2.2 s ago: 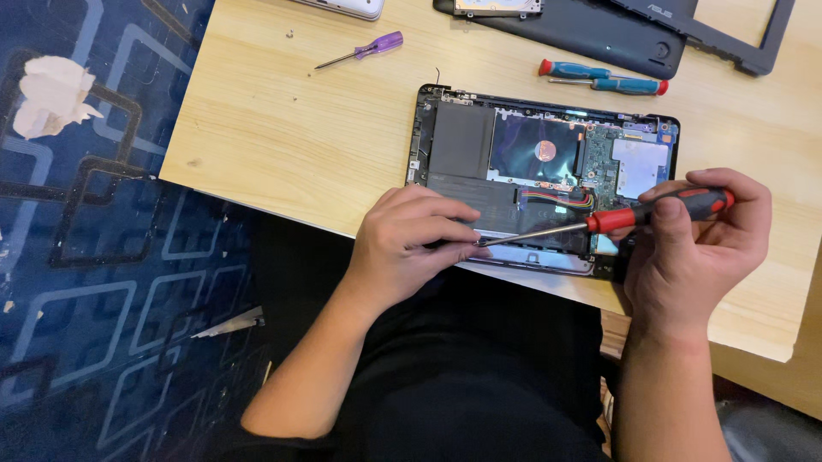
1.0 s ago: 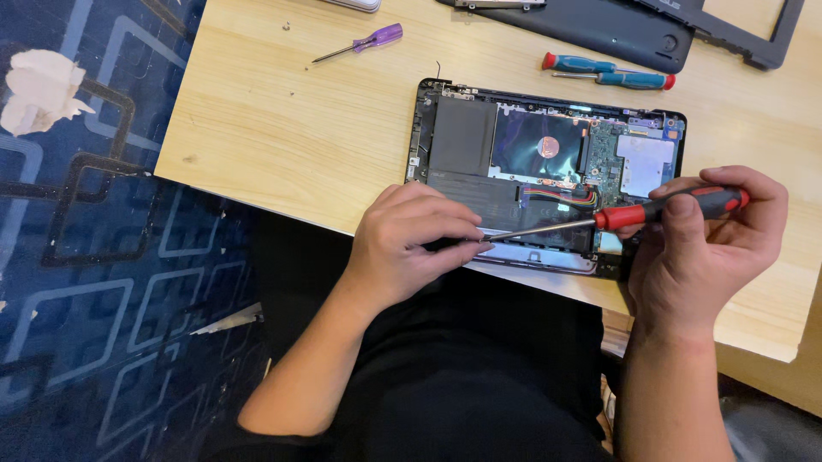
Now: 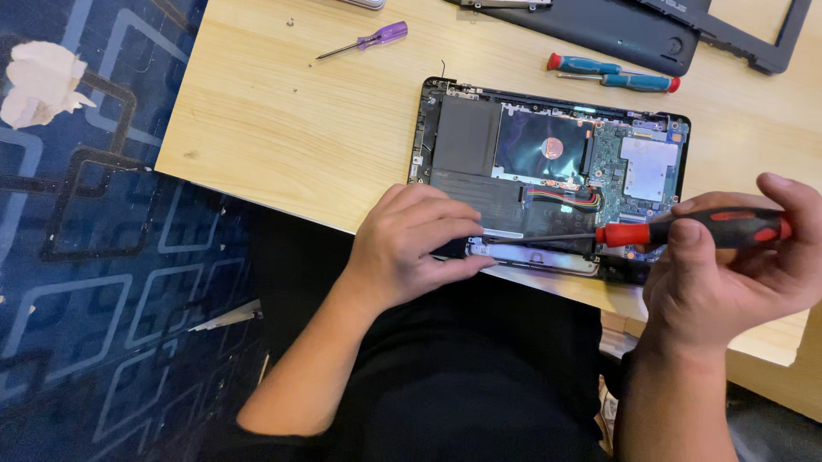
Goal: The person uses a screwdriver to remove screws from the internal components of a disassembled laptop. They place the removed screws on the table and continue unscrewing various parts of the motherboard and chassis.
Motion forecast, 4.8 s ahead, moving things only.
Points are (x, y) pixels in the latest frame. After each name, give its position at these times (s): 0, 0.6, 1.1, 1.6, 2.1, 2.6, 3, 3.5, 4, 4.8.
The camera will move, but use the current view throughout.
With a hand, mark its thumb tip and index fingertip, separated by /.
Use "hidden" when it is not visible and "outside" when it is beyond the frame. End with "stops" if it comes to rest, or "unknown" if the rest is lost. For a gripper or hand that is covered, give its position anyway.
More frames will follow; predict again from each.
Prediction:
large red and black screwdriver: (636, 234) (640, 240) (626, 251) (622, 260) (622, 262) (555, 258) (525, 261) (543, 256) (567, 251) hidden
left hand: (495, 256)/(479, 233) (490, 256)/(476, 234) (490, 256)/(477, 235) (490, 254)/(479, 238) (488, 254)/(481, 235) (483, 260)/(484, 226) (463, 251)/(483, 218) (533, 260)/(539, 234) (545, 251)/(562, 220) (537, 246)/(545, 215)
right hand: (685, 215)/(766, 185) (704, 223)/(766, 204) (689, 246)/(757, 233) (681, 268)/(751, 258) (677, 271)/(750, 263) (540, 282)/(571, 216) (515, 205)/(576, 212) (506, 251)/(554, 228) (528, 232)/(548, 187) (536, 256)/(539, 204)

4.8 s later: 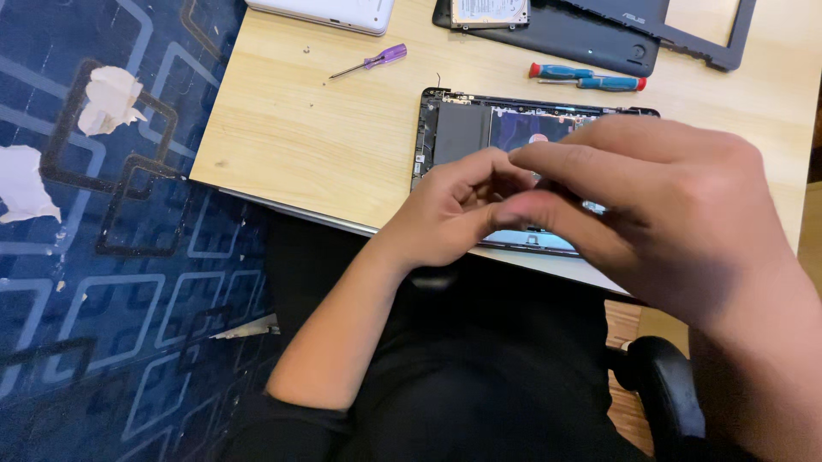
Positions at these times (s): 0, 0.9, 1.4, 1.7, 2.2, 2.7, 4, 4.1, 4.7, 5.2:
large red and black screwdriver: hidden (514, 178) (498, 180) (588, 138) (534, 113) stops
small teal screwdriver with red cap: (596, 82) (596, 82) (596, 82) (596, 82) (596, 82) (647, 73) (499, 214) (496, 217) (538, 210) (574, 205)
left hand: (522, 209)/(528, 186) (401, 127)/(402, 111) (389, 126)/(391, 115) (402, 139)/(404, 128) (408, 136)/(411, 128) (409, 136)/(411, 126) (415, 145)/(416, 133) (415, 145)/(415, 133) (416, 149)/(418, 131) (372, 135)/(389, 119)
right hand: (516, 202)/(514, 158) (522, 209)/(526, 187) (516, 227)/(531, 214) (673, 152)/(690, 152) (604, 125)/(621, 107) (654, 100)/(690, 82) (545, 241)/(549, 249) (579, 251)/(547, 253) (537, 251)/(529, 255) (576, 212)/(567, 196)

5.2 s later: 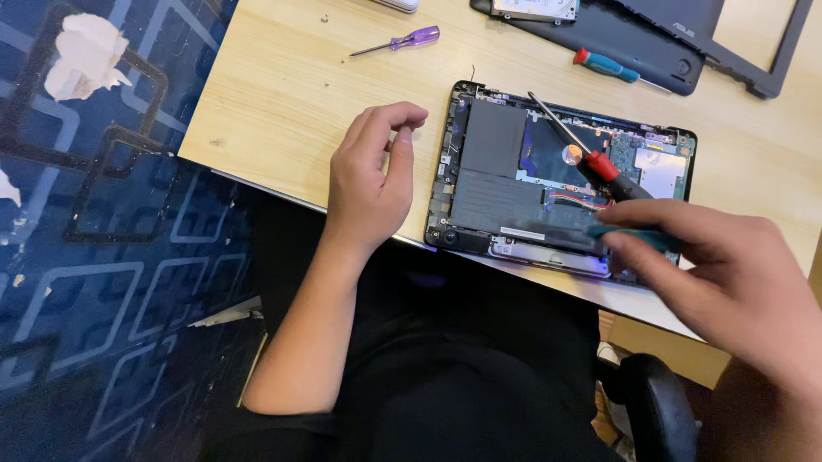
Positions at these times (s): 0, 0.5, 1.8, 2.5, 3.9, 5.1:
small teal screwdriver with red cap: (614, 232) (753, 177) (745, 180) (501, 123) (499, 126) (530, 123)
left hand: (403, 134)/(424, 117) (402, 113)/(406, 90) (312, 12)/(312, 22) (421, 130)/(386, 110) (425, 138)/(400, 116) (424, 138)/(435, 112)
right hand: (616, 241)/(606, 221) (761, 192)/(767, 171) (756, 193)/(756, 174) (501, 123)/(509, 117) (503, 126)/(511, 131) (515, 123)/(543, 83)

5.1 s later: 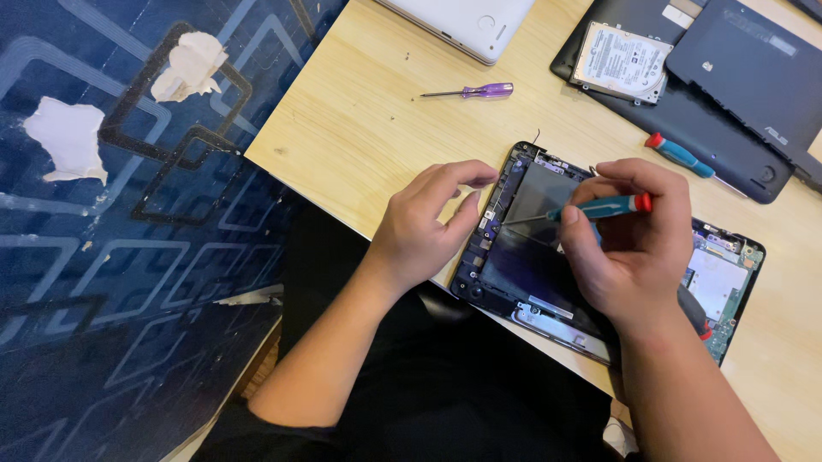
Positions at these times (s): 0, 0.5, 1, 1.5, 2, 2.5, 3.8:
small teal screwdriver with red cap: (584, 212) (566, 213) (553, 222) hidden hidden hidden (522, 220)
left hand: (475, 196)/(491, 175) (466, 191)/(478, 174) (464, 191)/(476, 170) (461, 191)/(473, 169) (458, 199)/(469, 174) (457, 196)/(466, 170) (461, 200)/(475, 177)
right hand: (569, 205)/(607, 175) (546, 213)/(575, 178) (537, 227)/(552, 205) (515, 238)/(524, 230) (501, 222)/(509, 217) (499, 224)/(504, 211) (527, 229)/(526, 233)

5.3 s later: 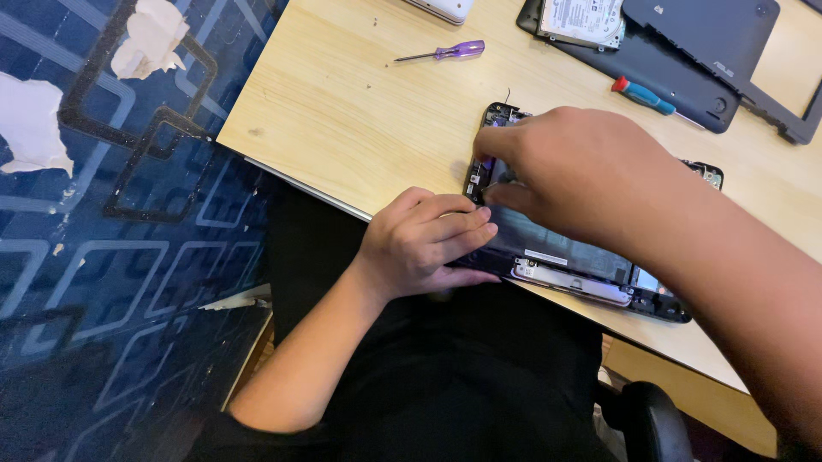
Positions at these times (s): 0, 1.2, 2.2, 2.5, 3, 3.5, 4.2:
small teal screwdriver with red cap: hidden hidden hidden (673, 255) (761, 269) (751, 70) (691, 77)
left hand: (502, 273)/(491, 231) (504, 273)/(494, 230) (494, 287)/(491, 245) (367, 129)/(369, 109) (379, 79)/(366, 86) outside (616, 39)/outside
right hand: (498, 180)/(507, 173) (494, 182)/(511, 181) (498, 198)/(491, 187) (645, 237)/(656, 231) (749, 241)/(757, 251) (735, 39)/(748, 58) (666, 65)/(688, 69)

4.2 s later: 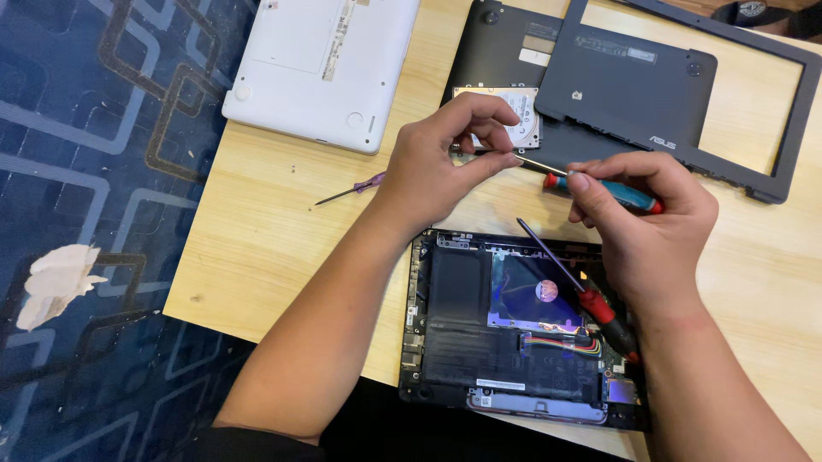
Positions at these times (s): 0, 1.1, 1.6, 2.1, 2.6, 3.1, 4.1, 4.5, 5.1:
small teal screwdriver with red cap: (601, 187) (620, 200) (554, 179) (544, 178) (539, 213) (536, 217) (508, 216) (507, 221) (513, 223)
left hand: (515, 161)/(511, 125) (500, 236)/(485, 167) (463, 309)/(428, 267) (462, 310)/(431, 267) (463, 311)/(434, 267) (463, 311)/(434, 267) (457, 312)/(430, 271) stops
right hand: (574, 177)/(596, 180) (583, 186)/(611, 185) (523, 188)/(574, 136) (520, 203)/(559, 138) (515, 225)/(540, 185) (515, 230)/(525, 196) (488, 237)/(523, 227) (480, 232)/(510, 224) (497, 233)/(508, 230)

